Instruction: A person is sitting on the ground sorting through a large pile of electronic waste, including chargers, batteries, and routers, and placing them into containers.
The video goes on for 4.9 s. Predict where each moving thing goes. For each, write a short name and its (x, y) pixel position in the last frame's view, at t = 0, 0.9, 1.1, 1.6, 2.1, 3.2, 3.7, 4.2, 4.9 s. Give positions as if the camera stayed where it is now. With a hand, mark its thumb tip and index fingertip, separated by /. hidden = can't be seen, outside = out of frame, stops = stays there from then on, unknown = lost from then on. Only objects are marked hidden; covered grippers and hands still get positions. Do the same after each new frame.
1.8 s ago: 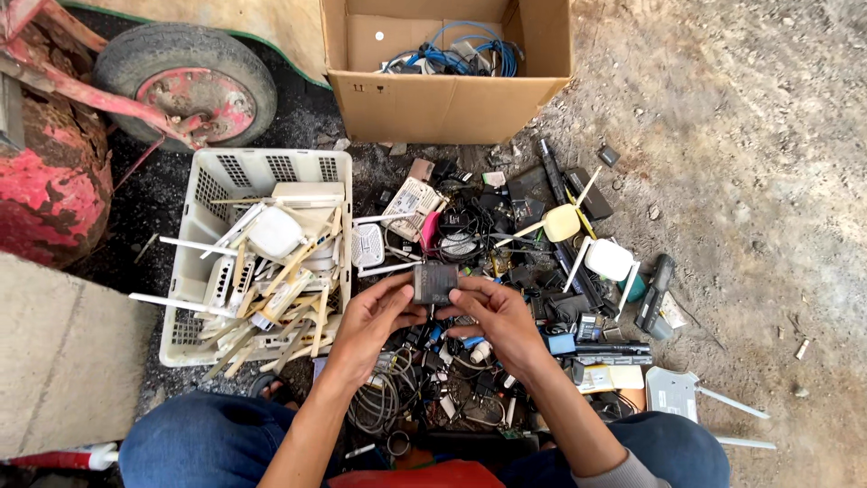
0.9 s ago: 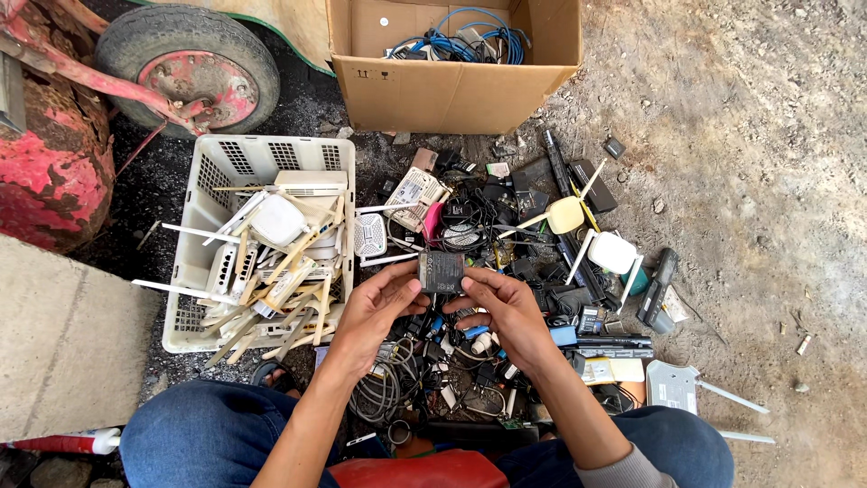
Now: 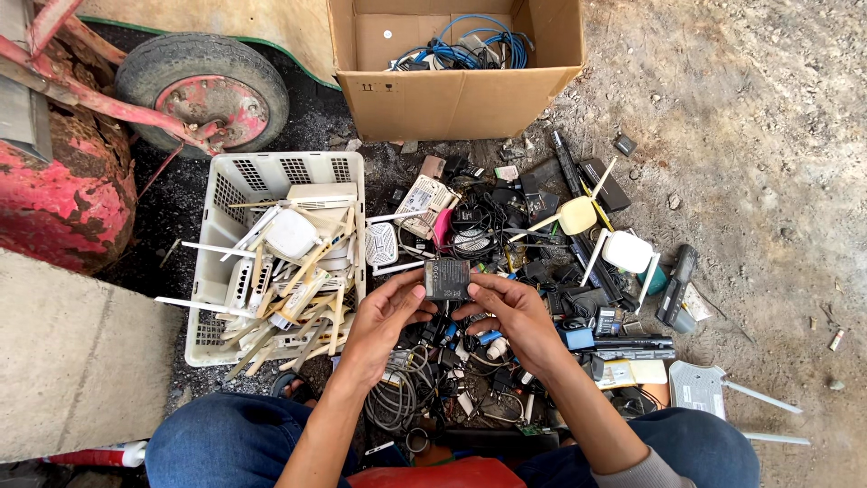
dark gray swollen phone battery: (447, 279) (446, 280) (442, 277) (445, 288) (445, 290) (435, 295) (436, 295) (441, 291) (434, 283)
left hand: (422, 291)/(428, 272) (428, 295)/(424, 264) (429, 295)/(422, 267) (434, 296)/(427, 278) (435, 298)/(429, 281) (438, 300)/(435, 272) (411, 287)/(429, 267) (418, 290)/(437, 271) (416, 294)/(415, 256)
right hand: (472, 291)/(460, 280) (472, 289)/(458, 280) (462, 299)/(455, 279) (463, 299)/(460, 280) (465, 297)/(460, 279) (454, 307)/(453, 295) (454, 306)/(451, 296) (467, 299)/(460, 285) (468, 295)/(462, 267)

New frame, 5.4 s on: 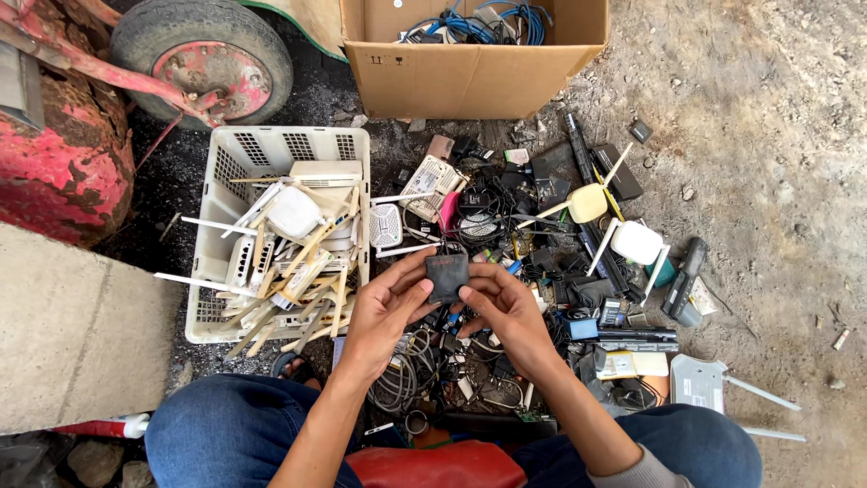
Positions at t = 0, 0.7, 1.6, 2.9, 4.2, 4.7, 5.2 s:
dark gray swollen phone battery: (447, 277) (468, 146) hidden hidden hidden hidden hidden
left hand: (432, 285)/(433, 247) (405, 251)/(409, 230) (393, 257)/(402, 241) (355, 280)/(364, 258) (434, 282)/(438, 260) (437, 289)/(440, 269) (429, 285)/(435, 270)
right hand: (463, 292)/(458, 271) (475, 157)/(473, 156) (490, 205)/(484, 203) (489, 308)/(482, 304) (486, 262)/(484, 259) (489, 276)/(483, 267) (488, 277)/(478, 266)

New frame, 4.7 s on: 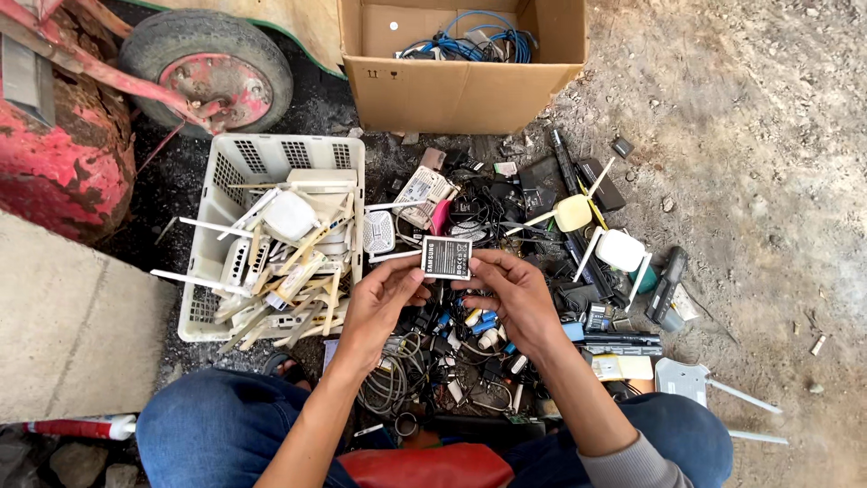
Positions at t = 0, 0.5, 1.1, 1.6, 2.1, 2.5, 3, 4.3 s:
black and silver Samsung battery: (446, 258) (443, 259) (441, 260) (441, 259) (441, 260) (441, 260) (441, 259) (434, 270)

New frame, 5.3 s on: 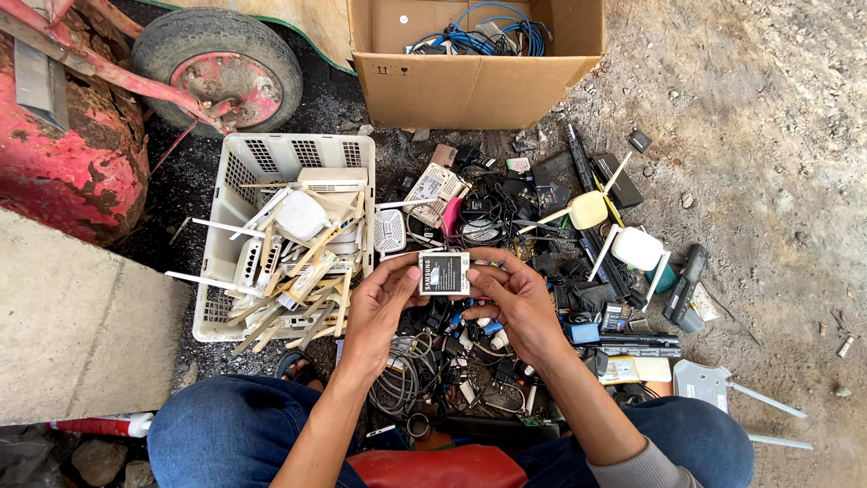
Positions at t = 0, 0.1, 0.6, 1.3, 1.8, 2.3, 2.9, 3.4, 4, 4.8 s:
black and silver Samsung battery: (443, 272) (444, 272) (443, 274) (495, 32) hidden hidden hidden hidden hidden hidden
left hand: (416, 271)/(421, 254) (417, 270)/(420, 254) (415, 268)/(421, 254) (389, 241)/(402, 240) (387, 239)/(399, 237) (386, 238)/(397, 232) (375, 255)/(383, 244) (374, 255)/(381, 245) (358, 248)/(366, 237) (411, 267)/(415, 253)
right hand: (472, 275)/(466, 253) (471, 274)/(466, 253) (462, 272)/(457, 260) (506, 39)/(506, 40) (504, 145)/(495, 154) (485, 301)/(484, 304) (491, 355)/(490, 355) (478, 349)/(475, 346) (478, 343)/(462, 334) (475, 268)/(474, 267)

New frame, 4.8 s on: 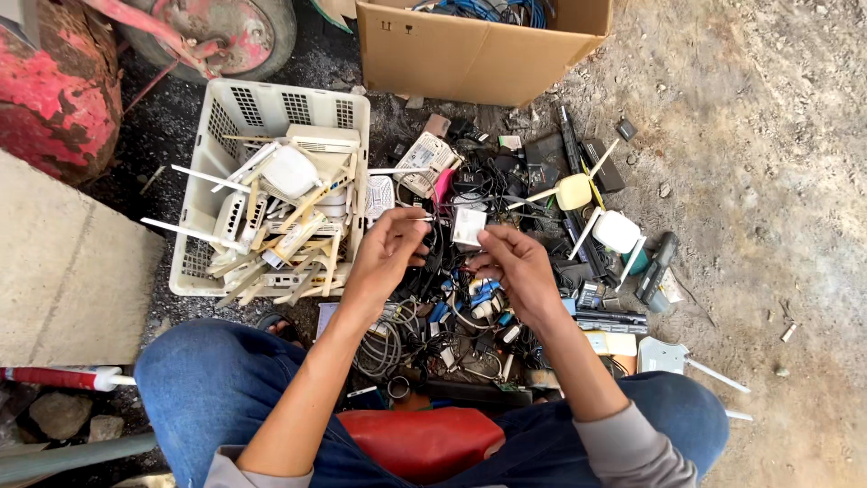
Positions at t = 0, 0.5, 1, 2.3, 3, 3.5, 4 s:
left hand: (421, 227)/(423, 215) (460, 255)/(449, 221) (456, 256)/(444, 217) (456, 257)/(444, 219) (456, 258)/(443, 220) (456, 257)/(443, 219) (451, 250)/(441, 219)
right hand: (480, 236)/(477, 236) (485, 244)/(476, 240) (480, 246)/(468, 241) (480, 246)/(470, 241) (479, 247)/(469, 242) (478, 246)/(468, 240) (465, 257)/(467, 241)

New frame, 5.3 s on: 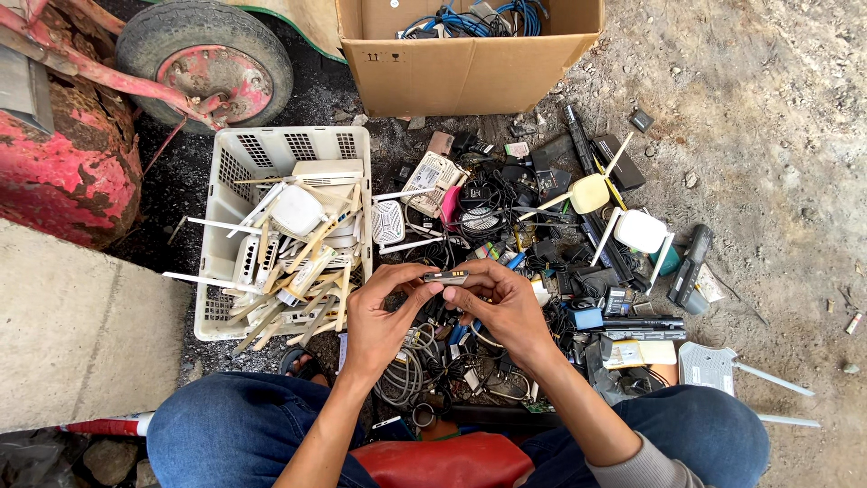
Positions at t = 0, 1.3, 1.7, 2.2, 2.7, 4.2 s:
left hand: (434, 281)/(435, 266) (436, 282)/(438, 269) (448, 294)/(430, 246) (444, 293)/(429, 247) stops
right hand: (445, 291)/(450, 274) (470, 269)/(446, 288) stops

